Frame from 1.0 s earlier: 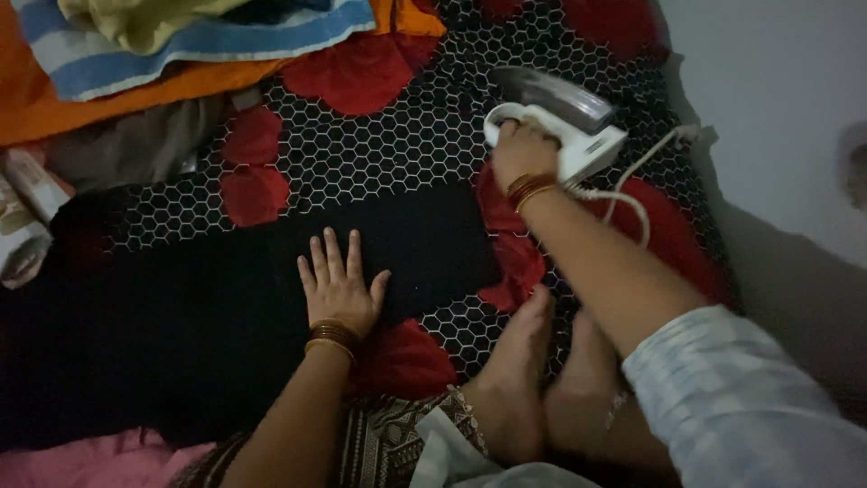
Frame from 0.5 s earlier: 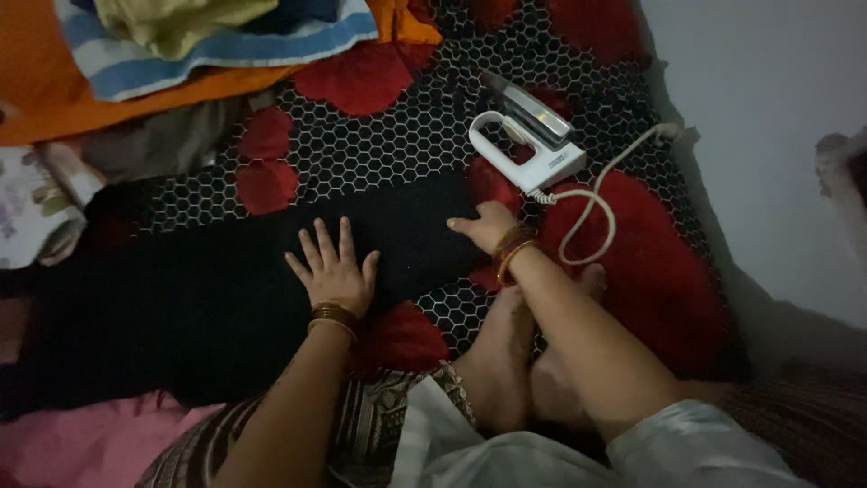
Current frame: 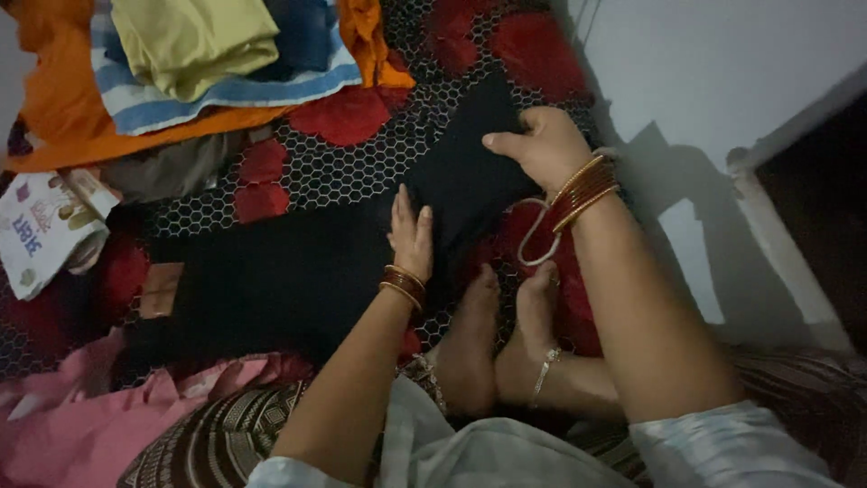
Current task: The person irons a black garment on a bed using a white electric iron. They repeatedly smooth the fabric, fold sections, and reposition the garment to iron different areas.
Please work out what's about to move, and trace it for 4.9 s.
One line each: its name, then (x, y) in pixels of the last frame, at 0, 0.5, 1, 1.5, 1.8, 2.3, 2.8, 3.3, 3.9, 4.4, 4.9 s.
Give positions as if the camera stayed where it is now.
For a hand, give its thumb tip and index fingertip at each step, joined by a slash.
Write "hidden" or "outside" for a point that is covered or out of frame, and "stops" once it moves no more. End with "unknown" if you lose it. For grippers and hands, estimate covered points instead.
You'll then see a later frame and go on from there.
white electric iron: (505, 150) (505, 150) (505, 150) (505, 150) (505, 150) (507, 147) (370, 261) (364, 219) (319, 272) (280, 243) (335, 278)
black garment: (318, 271) (300, 283) (301, 266) (284, 272) (279, 276) stops
left hand: (425, 209)/(400, 187) (237, 213)/(291, 224) (232, 251)/(219, 249) (225, 253)/(178, 242) (314, 244)/(283, 203) (346, 257)/(327, 223) (285, 241)/(248, 224) (235, 250)/(174, 265) (226, 254)/(187, 274) (235, 270)/(207, 284) (220, 296)/(185, 282)
right hand: (487, 142)/(507, 141) (260, 200)/(284, 185) (222, 286)/(222, 259) (341, 242)/(363, 198) (434, 192)/(437, 172) (467, 169)/(477, 156) (358, 229)/(375, 227) (346, 184)/(369, 189) (306, 267)/(330, 252) (253, 222)/(283, 221) (307, 251)/(335, 245)

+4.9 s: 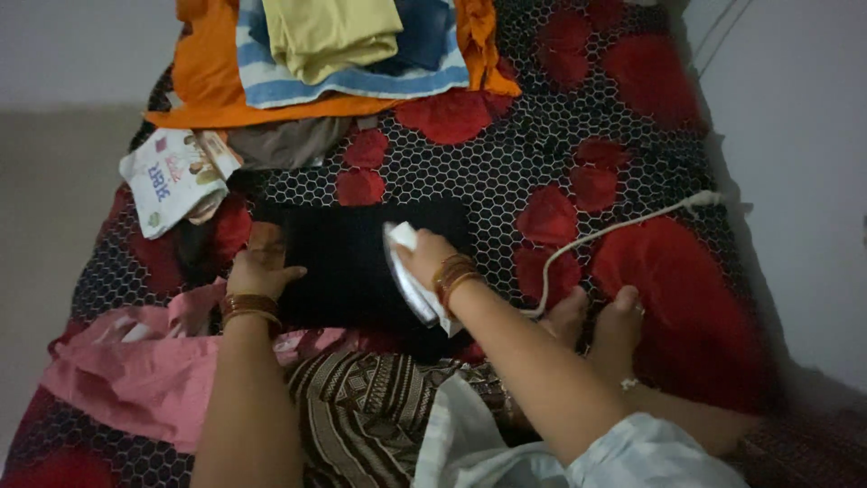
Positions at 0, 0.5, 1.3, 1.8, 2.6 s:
white electric iron: (420, 275) (563, 232) (445, 198) (388, 165) (373, 192)
black garment: (360, 268) (376, 122) (397, 218) stops
left hand: (305, 272)/(275, 254) (330, 155)/(319, 135) (440, 298)/(427, 255) (318, 198)/(312, 214) (315, 190)/(320, 200)
right hand: (396, 245)/(418, 243) (538, 177)/(543, 204) (426, 174)/(448, 181) (374, 151)/(398, 153) (377, 177)/(407, 192)

